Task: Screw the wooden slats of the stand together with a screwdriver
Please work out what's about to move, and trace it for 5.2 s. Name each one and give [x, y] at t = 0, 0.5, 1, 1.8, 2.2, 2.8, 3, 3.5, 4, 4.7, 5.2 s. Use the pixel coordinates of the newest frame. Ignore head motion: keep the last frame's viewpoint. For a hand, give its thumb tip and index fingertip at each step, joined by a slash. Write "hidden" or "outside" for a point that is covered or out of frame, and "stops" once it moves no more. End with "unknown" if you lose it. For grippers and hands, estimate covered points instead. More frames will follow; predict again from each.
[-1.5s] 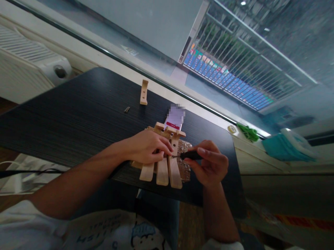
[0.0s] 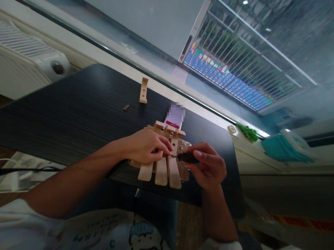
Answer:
right hand: [186, 165]/[196, 154] [183, 161]/[201, 152] [189, 163]/[198, 152] [187, 161]/[203, 152] [185, 160]/[204, 151] [184, 157]/[205, 150] [185, 160]/[194, 151] [190, 162]/[193, 152] [185, 160]/[197, 149] [187, 160]/[198, 148] [190, 160]/[199, 147]

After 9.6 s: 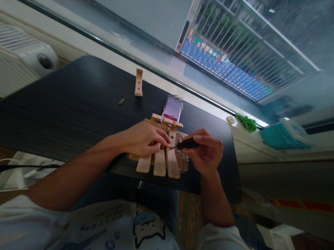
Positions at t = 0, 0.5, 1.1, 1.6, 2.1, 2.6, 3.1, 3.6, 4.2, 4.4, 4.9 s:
right hand: [182, 151]/[197, 139] [184, 153]/[196, 139] [185, 152]/[193, 139] [181, 151]/[197, 140] [176, 151]/[197, 140] [188, 154]/[193, 141] [187, 152]/[194, 139] [181, 151]/[195, 141] [180, 151]/[196, 139] [180, 153]/[188, 142] [184, 152]/[182, 140]

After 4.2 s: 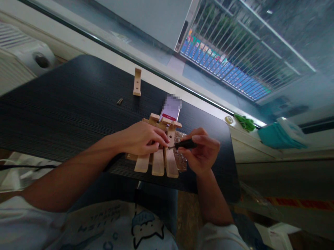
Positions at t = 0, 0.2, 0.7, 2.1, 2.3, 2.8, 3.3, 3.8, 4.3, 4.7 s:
right hand: [178, 151]/[194, 139] [178, 153]/[186, 141] [182, 152]/[180, 139] [176, 153]/[193, 141] [177, 152]/[193, 141] [178, 155]/[191, 141] [184, 151]/[189, 140] [180, 153]/[192, 142] stops

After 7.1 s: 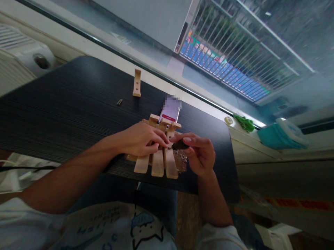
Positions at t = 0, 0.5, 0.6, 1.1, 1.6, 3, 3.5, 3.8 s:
right hand: [184, 151]/[186, 142] [183, 152]/[186, 140] [182, 152]/[189, 140] [179, 153]/[190, 143] [178, 153]/[191, 142] [179, 154]/[188, 143] [177, 152]/[191, 140] [186, 153]/[183, 142]

